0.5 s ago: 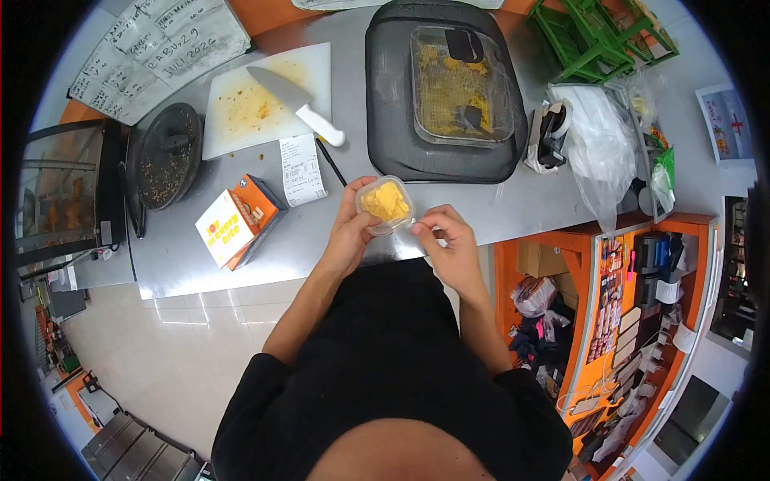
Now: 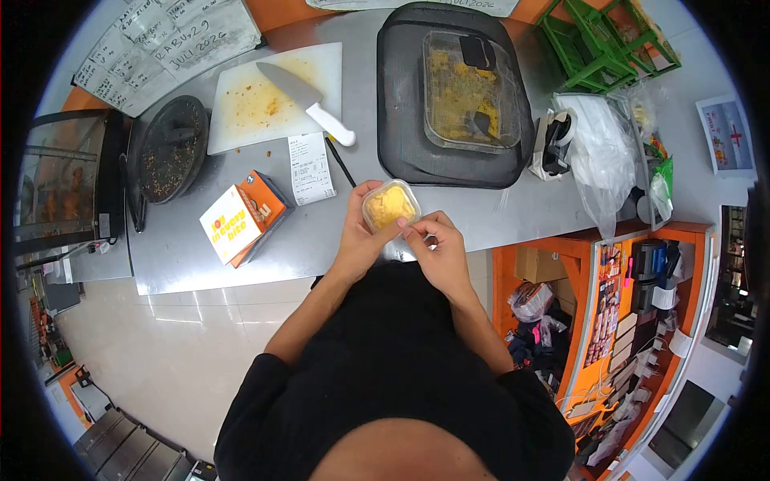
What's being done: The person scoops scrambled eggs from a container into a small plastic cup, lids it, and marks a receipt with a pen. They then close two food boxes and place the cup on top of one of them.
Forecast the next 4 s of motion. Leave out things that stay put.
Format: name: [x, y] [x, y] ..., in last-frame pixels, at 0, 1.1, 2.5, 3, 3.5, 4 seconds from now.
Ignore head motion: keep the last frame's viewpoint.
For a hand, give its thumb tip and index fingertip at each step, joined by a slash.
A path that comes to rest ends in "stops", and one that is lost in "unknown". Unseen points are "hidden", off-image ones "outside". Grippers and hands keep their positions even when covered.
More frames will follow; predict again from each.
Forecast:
small clear plastic cup of scrambled eggs: [390, 207] [402, 218] [133, 259] [110, 254] stops
white food box with yellow lettering: [230, 225] [230, 225] [177, 234] [141, 240] [122, 251] [122, 251]
orange food box: [256, 212] [256, 212] [190, 252] [155, 246] [146, 243] [146, 243]
left hand: [403, 219]/[383, 185] [378, 204]/[371, 188] [195, 235]/[200, 225] [166, 227]/[176, 218] [176, 229]/[187, 212] [147, 246]/[157, 233]
right hand: [406, 233]/[407, 233] [393, 241]/[400, 240] [249, 245]/[254, 202] [235, 248]/[223, 190] [232, 270]/[252, 202] [220, 261]/[230, 214]

